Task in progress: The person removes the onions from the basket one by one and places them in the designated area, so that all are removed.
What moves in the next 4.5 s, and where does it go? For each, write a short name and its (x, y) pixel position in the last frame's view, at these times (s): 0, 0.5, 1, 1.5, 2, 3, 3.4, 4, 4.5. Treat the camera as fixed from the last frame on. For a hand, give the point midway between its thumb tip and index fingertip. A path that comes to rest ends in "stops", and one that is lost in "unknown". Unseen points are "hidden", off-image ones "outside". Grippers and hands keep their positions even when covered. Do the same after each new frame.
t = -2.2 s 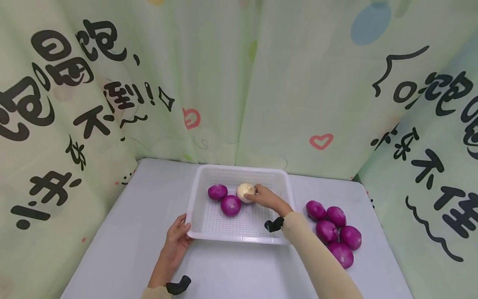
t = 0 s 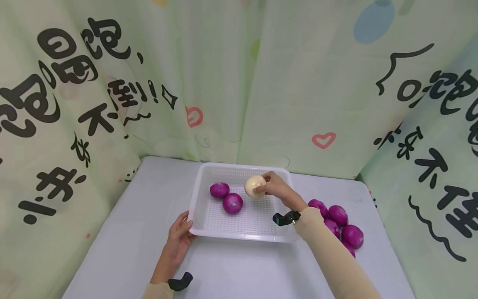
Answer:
white onion: (255, 186) (274, 172) (303, 169) (321, 176) (326, 185) (326, 195) stops
right hand: (264, 183) (283, 168) (310, 165) (327, 170) (333, 180) (333, 191) (333, 190) (336, 189) (338, 183)

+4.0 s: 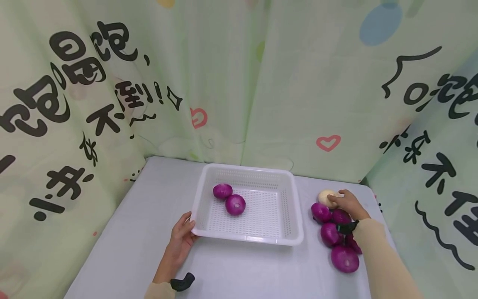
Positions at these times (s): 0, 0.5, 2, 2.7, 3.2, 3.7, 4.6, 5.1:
right hand: (340, 192) (342, 186) (277, 180) (257, 192) (249, 194) (244, 200) (244, 202) (245, 203)

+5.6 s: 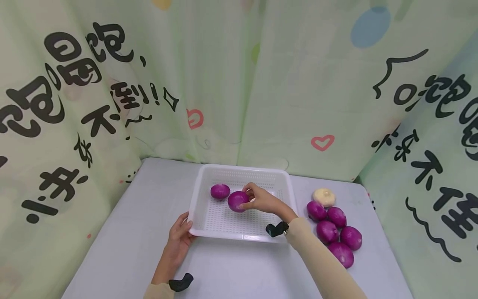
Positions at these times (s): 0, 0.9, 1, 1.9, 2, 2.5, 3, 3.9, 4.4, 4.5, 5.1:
large purple onion: (238, 201) (270, 186) (274, 188) (318, 221) (320, 224) (317, 241) (315, 246) stops
right hand: (247, 198) (280, 185) (284, 186) (329, 216) (330, 219) (325, 237) (322, 240) (323, 238) (326, 238) (326, 238) (325, 229)

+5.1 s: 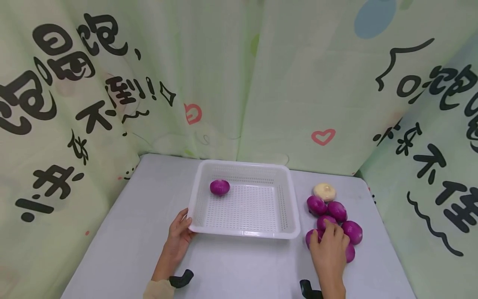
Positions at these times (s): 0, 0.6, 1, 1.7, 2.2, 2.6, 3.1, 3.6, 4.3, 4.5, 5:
small oval purple onion: (220, 187) (220, 187) (220, 187) (220, 187) (220, 187) (220, 187) (220, 187) (219, 188) (220, 188) (222, 187) (231, 177)
right hand: (326, 224) (313, 205) (296, 193) (266, 188) (251, 186) (244, 183) (238, 185) (232, 184) (231, 184) (233, 184) (242, 175)

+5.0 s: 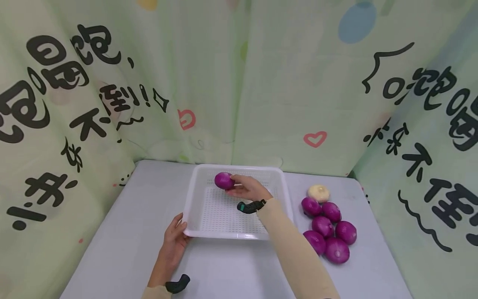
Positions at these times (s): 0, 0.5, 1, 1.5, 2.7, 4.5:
small oval purple onion: (225, 180) (233, 175) (246, 170) (279, 160) (338, 183) hidden
right hand: (236, 178) (245, 172) (258, 168) (291, 160) (350, 180) unknown

